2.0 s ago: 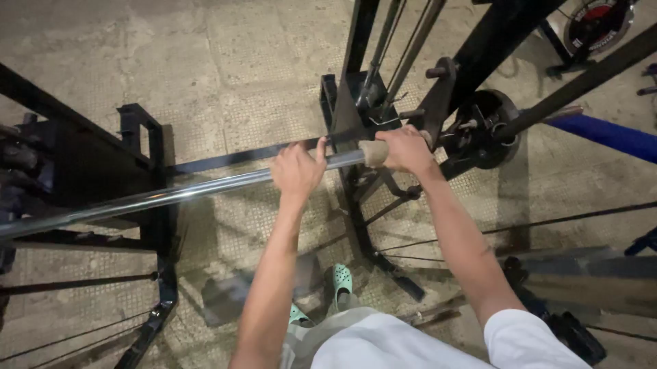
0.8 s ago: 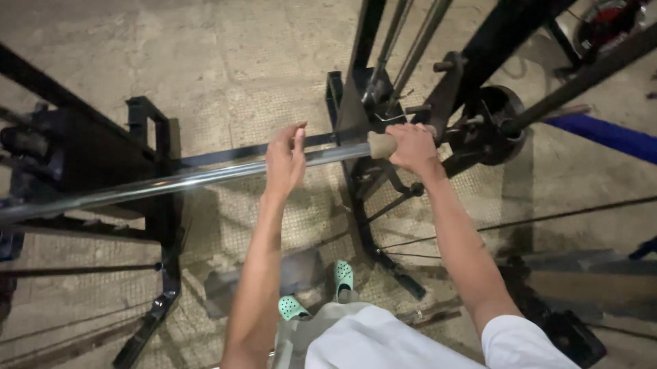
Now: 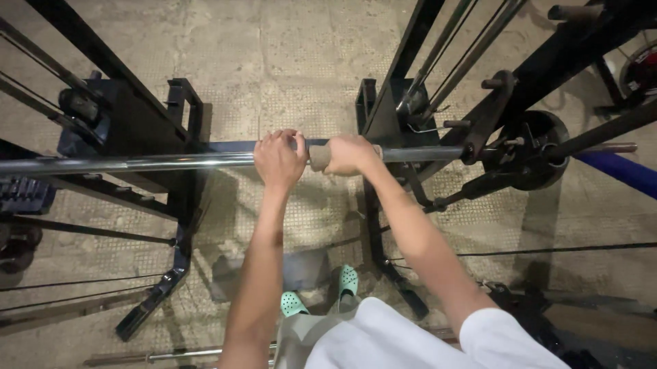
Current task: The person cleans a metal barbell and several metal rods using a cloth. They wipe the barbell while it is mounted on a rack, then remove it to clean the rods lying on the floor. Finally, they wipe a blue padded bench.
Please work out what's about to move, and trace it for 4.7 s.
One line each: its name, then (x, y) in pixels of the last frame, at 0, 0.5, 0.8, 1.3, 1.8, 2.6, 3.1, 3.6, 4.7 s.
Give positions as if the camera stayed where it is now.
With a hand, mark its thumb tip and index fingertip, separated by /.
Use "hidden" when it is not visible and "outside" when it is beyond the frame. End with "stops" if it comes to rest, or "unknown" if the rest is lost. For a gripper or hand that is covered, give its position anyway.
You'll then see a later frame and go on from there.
beige cleaning cloth: (341, 157) (342, 156) (335, 162) (292, 161) (265, 157) (256, 156) (247, 162) (182, 162) (115, 149)
left hand: (298, 133)/(295, 136) (297, 132)/(293, 141) (290, 139)/(287, 143) (241, 141)/(243, 148) (217, 153)/(222, 146) (204, 146)/(209, 133) (261, 145)/(259, 150) (193, 146)/(191, 150) (126, 131)/(124, 135)
right hand: (325, 175)/(332, 159) (334, 164)/(331, 146) (328, 181)/(335, 166) (267, 169)/(271, 148) (265, 167)/(271, 153) (233, 155)/(232, 151) (282, 147)/(288, 144) (292, 142)/(304, 146) (303, 127)/(312, 129)

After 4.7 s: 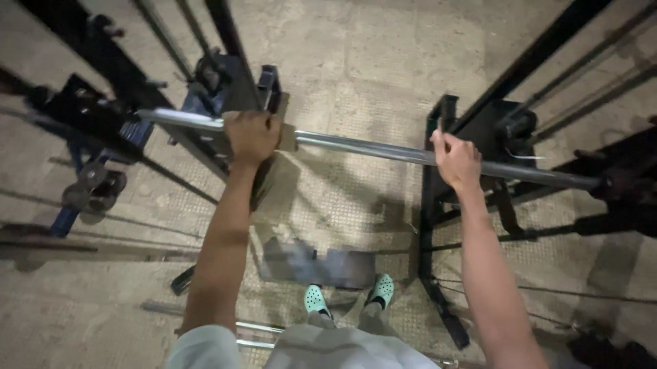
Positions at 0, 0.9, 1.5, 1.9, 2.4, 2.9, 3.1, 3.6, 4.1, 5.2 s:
beige cleaning cloth: (261, 131) (423, 161) (291, 136) (260, 137) (232, 126) (217, 125) (212, 125) (187, 127) (155, 128) (221, 138)
left hand: (275, 117)/(269, 120) (455, 147)/(442, 154) (307, 122)/(299, 128) (277, 121)/(271, 130) (260, 123)/(260, 122) (236, 123)/(228, 118) (236, 117)/(231, 118) (208, 122)/(203, 109) (171, 112)/(172, 126) (233, 138)/(229, 137)
right hand: (436, 135)/(438, 138) (475, 131)/(469, 144) (489, 127)/(480, 143) (426, 130)/(423, 127) (258, 125)/(260, 119) (226, 123)/(236, 114) (218, 129)/(233, 114) (207, 126)/(215, 117) (147, 111)/(154, 116) (217, 141)/(240, 126)

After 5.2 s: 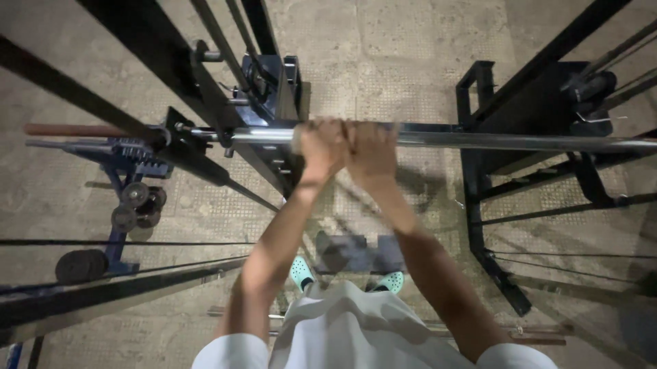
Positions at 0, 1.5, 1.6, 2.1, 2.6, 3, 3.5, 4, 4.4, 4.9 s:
beige cleaning cloth: (334, 136) (335, 133) (335, 132) (323, 131) (285, 142) (252, 144) (271, 165) (248, 154) (232, 157) (238, 165)
left hand: (345, 135)/(337, 135) (326, 143)/(319, 128) (331, 148)/(317, 131) (309, 146)/(313, 146) (286, 157)/(282, 149) (237, 189)/(225, 178) (243, 204)/(234, 188) (247, 190)/(240, 181) (252, 147)/(255, 145) (267, 159)/(256, 146)
right hand: (339, 139)/(353, 122) (335, 163)/(347, 126) (335, 155)/(349, 121) (326, 150)/(322, 119) (263, 177)/(274, 152) (242, 175)/(243, 148) (262, 190)/(267, 184) (237, 170)/(254, 133) (280, 158)/(277, 141) (286, 185)/(282, 179)

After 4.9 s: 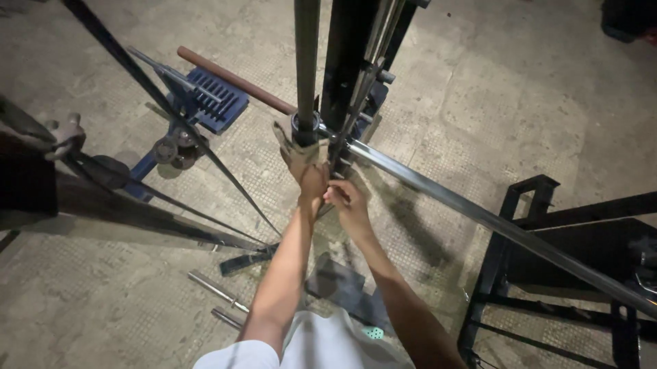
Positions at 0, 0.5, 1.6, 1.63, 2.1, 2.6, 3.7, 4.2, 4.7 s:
beige cleaning cloth: (298, 153) (299, 130) (296, 165) (296, 170) (333, 199) (342, 206) (281, 238) (288, 232) (300, 213)
left hand: (325, 159)/(321, 144) (312, 136)/(289, 121) (320, 177)/(321, 182) (317, 180)/(320, 185) (337, 209)/(343, 201) (351, 217)/(324, 191) (280, 249)/(260, 227) (268, 236)/(262, 228) (311, 220)/(301, 198)
right hand: (330, 191)/(328, 184) (336, 199)/(335, 189) (320, 190)/(322, 178) (320, 194)/(321, 181) (347, 219)/(350, 201) (343, 234)/(341, 217) (303, 232)/(296, 216) (309, 226)/(295, 215) (310, 232)/(300, 215)

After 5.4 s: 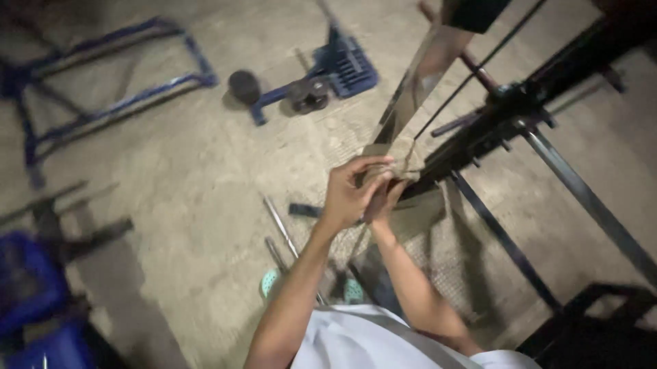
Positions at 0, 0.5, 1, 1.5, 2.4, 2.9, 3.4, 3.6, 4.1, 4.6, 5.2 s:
beige cleaning cloth: (396, 161) (370, 121) (357, 108) (362, 129) (363, 119) (361, 139) (368, 84) (355, 114) (336, 152) (333, 152) (344, 175)
left hand: (387, 177)/(390, 164) (334, 97)/(336, 83) (293, 113)/(291, 94) (292, 119)/(296, 102) (286, 119)/(295, 111) (289, 116)/(299, 110) (287, 114)/(295, 110) (292, 124)/(295, 117) (324, 158)/(325, 156) (343, 167)/(328, 143) (348, 182)/(351, 173)
right hand: (403, 182)/(387, 165) (348, 122)/(366, 113) (339, 110)/(362, 98) (332, 138)/(351, 124) (330, 132)/(344, 118) (334, 153)/(342, 137) (341, 94)/(374, 86) (335, 123)/(359, 117) (324, 153)/(337, 149) (328, 144)/(353, 127) (343, 186)/(347, 182)

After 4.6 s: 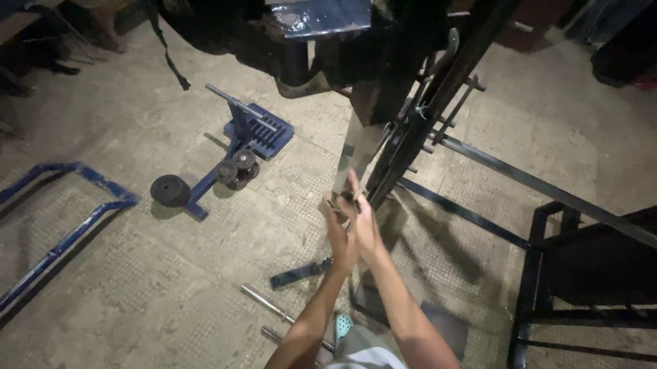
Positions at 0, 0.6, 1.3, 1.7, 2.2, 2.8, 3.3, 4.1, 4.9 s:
beige cleaning cloth: (343, 202) (340, 218) (342, 209) (342, 215) (338, 229) (357, 185) (386, 160) (448, 101) (420, 100)
left hand: (357, 212)/(329, 194) (348, 222)/(345, 213) (339, 209)/(344, 209) (343, 217)/(343, 219) (344, 234)/(345, 238) (376, 181)/(372, 176) (392, 181)/(360, 138) (456, 208)/(411, 145) (410, 214)/(390, 166)
right hand: (340, 196)/(352, 172) (358, 229)/(361, 224) (350, 231)/(355, 216) (350, 230)/(361, 215) (345, 247)/(352, 233) (369, 212)/(385, 192) (396, 232)/(381, 185) (409, 142)/(470, 82) (405, 124)/(442, 77)

